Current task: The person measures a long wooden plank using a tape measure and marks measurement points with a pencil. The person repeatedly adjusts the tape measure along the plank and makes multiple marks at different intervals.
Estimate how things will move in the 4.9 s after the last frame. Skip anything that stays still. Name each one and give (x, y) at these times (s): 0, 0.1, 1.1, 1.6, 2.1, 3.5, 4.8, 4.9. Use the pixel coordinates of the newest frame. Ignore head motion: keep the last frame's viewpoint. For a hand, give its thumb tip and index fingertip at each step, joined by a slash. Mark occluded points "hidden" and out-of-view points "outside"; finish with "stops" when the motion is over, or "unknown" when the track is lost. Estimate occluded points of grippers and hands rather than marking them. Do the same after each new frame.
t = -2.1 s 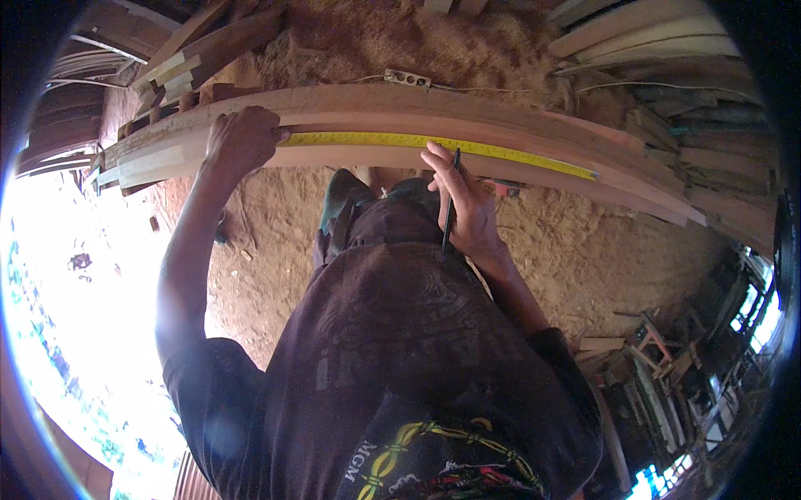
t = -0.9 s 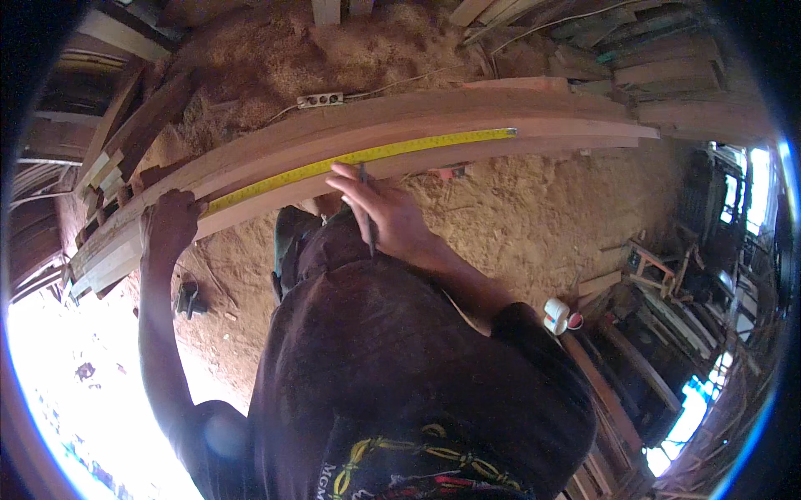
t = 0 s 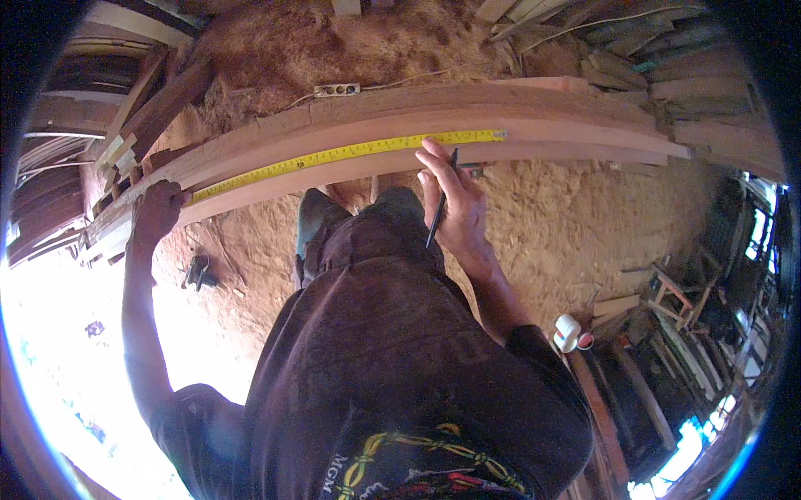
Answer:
black pencil: (442, 200) (440, 199) (482, 140) stops
right hand: (426, 174)/(422, 154) (425, 176)/(420, 156) (453, 130)/(468, 126) (453, 123)/(469, 122) (452, 125)/(468, 124) (455, 126)/(469, 125) stops

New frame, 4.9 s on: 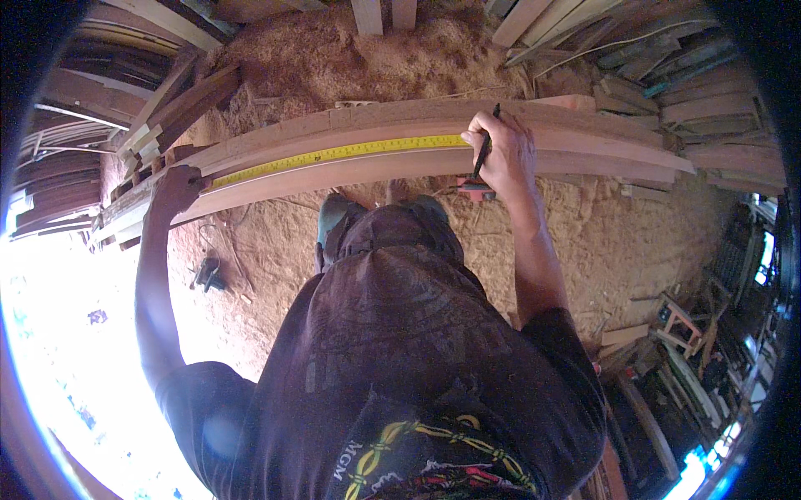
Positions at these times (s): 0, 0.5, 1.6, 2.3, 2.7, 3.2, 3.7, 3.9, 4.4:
black pencil: (486, 144) (485, 139) (505, 141) (507, 144) (508, 145) (498, 147) stops
left hand: (207, 183)/(194, 185) (208, 178)/(195, 181) (221, 174)/(209, 175) (223, 177)/(210, 177) (220, 177)/(208, 179) (212, 176)/(200, 181) stops

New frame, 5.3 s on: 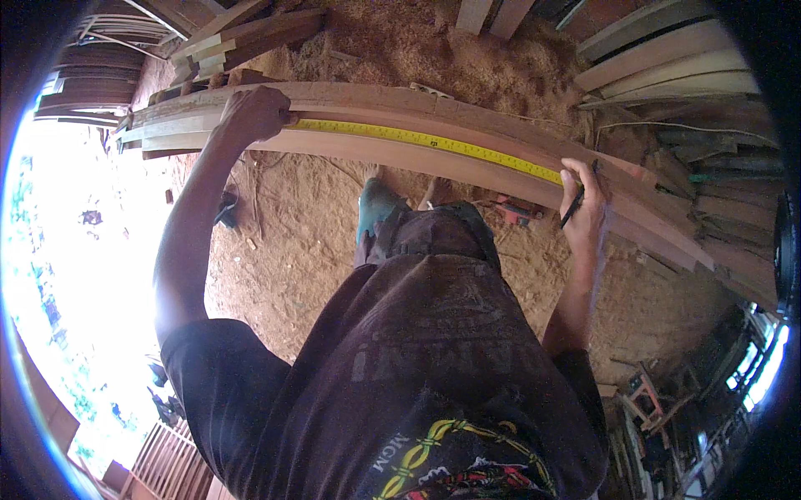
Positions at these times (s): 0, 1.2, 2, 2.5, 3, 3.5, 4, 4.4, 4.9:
black pencil: (577, 197) (429, 197) (438, 199) (438, 199) (519, 222) (586, 216) (586, 212) (588, 213) (573, 207)
left hand: (293, 119)/(278, 115) (295, 119)/(280, 117) (293, 119)/(279, 117) (295, 117)/(277, 119) (281, 119)/(263, 119) (269, 122)/(253, 121) (264, 126)/(248, 124) (267, 126)/(249, 125) (273, 122)/(254, 123)
right hand: (566, 168)/(567, 161) (416, 186)/(405, 154) (422, 189)/(416, 156) (421, 189)/(416, 158) (507, 184)/(512, 165) (579, 191)/(589, 177) (575, 191)/(587, 170) (574, 193)/(585, 172) (560, 183)/(571, 166)

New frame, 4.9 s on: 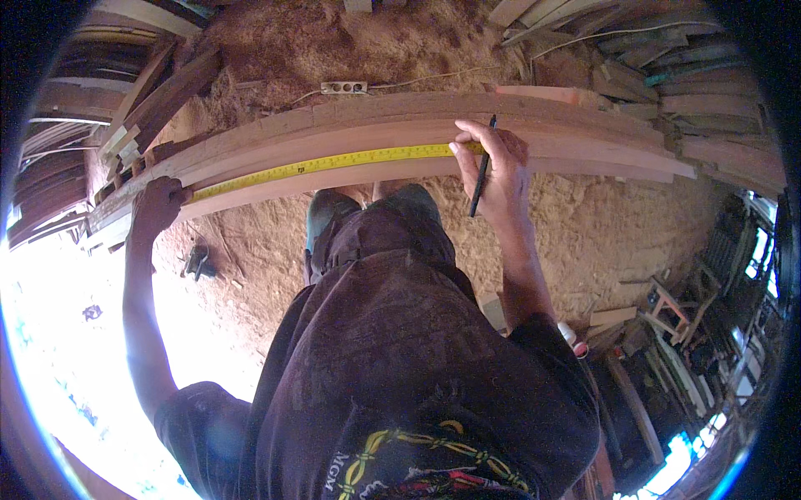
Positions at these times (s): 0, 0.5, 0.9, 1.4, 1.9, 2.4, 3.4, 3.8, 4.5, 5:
yellow tape measure: (323, 162) (324, 161) (324, 159) (325, 158) (324, 159) (326, 159) (325, 156) (315, 154) (317, 147) (342, 137)
black pencil: (482, 167) (478, 162) (477, 161) (475, 162) (473, 163) (467, 161) (497, 155) (502, 154) (515, 145) (524, 161)
left hand: (188, 191)/(175, 196) (186, 193)/(175, 197) (189, 192)/(176, 193) (188, 191)/(176, 194) (190, 189)/(175, 193) (189, 191)/(176, 193) (189, 187)/(175, 191) (200, 180)/(188, 179) (206, 170)/(194, 170) (201, 174)/(187, 176)
right hand: (459, 146)/(462, 123) (452, 143)/(459, 122) (454, 141)/(459, 121) (454, 142)/(457, 121) (445, 143)/(455, 122) (438, 145)/(452, 120) (468, 138)/(476, 119) (476, 129)/(485, 114) (484, 124)/(494, 108) (496, 118)/(498, 92)

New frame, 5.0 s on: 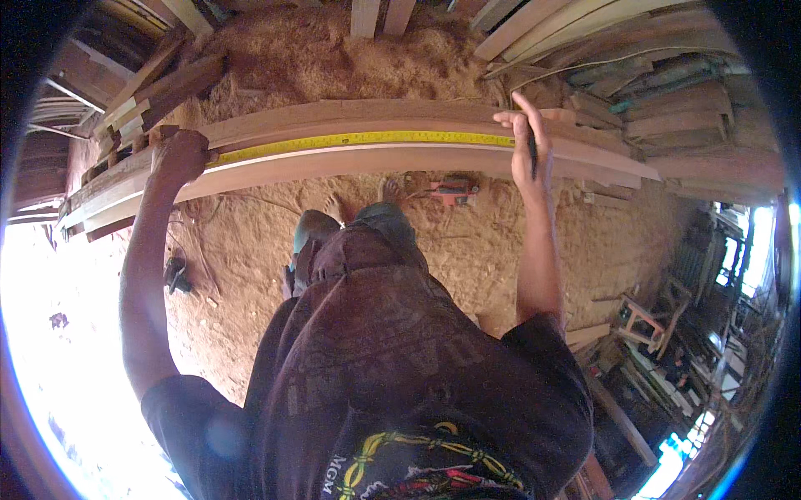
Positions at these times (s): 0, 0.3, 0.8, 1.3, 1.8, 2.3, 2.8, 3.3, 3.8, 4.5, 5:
yellow tape measure: (357, 137) (346, 145) (338, 151) (339, 147) (346, 141) (346, 141) (364, 139) (379, 142) stops
black pencil: (532, 150) (521, 134) (500, 128) (501, 128) (500, 151) (496, 149) (511, 150) (521, 153) (507, 154) stops
left hand: (213, 154)/(196, 155) (203, 161)/(187, 163) (192, 165)/(178, 169) (198, 164)/(178, 172) (203, 161)/(187, 166) (202, 159)/(186, 165) (201, 168)/(185, 169) (201, 172)/(182, 173) (203, 168)/(186, 172) stops
right hand: (512, 115)/(511, 97) (487, 120)/(472, 119) (471, 131)/(468, 132) (474, 128)/(467, 127) (477, 134)/(475, 124) (470, 135)/(476, 132) (489, 133)/(497, 134) (499, 139)/(504, 135) (480, 139)/(491, 138) stops

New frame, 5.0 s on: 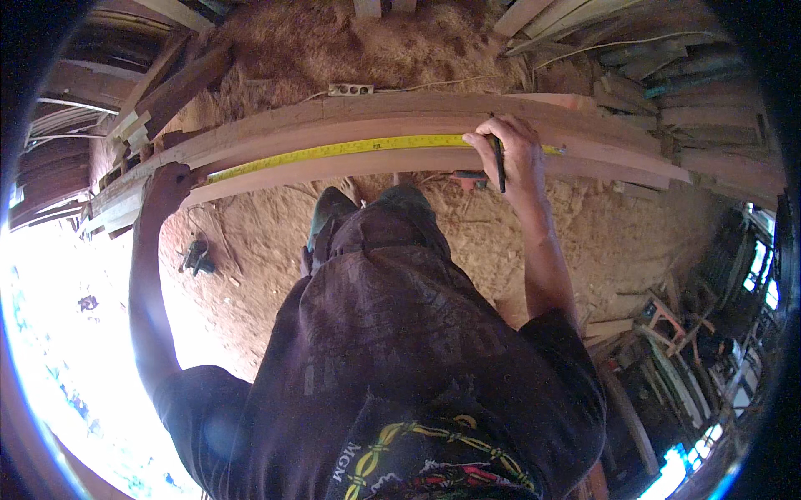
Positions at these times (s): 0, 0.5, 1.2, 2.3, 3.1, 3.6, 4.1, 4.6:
left hand: (200, 175)/(186, 181) (197, 176)/(185, 182) (198, 177)/(185, 182) (215, 167)/(199, 171) stops

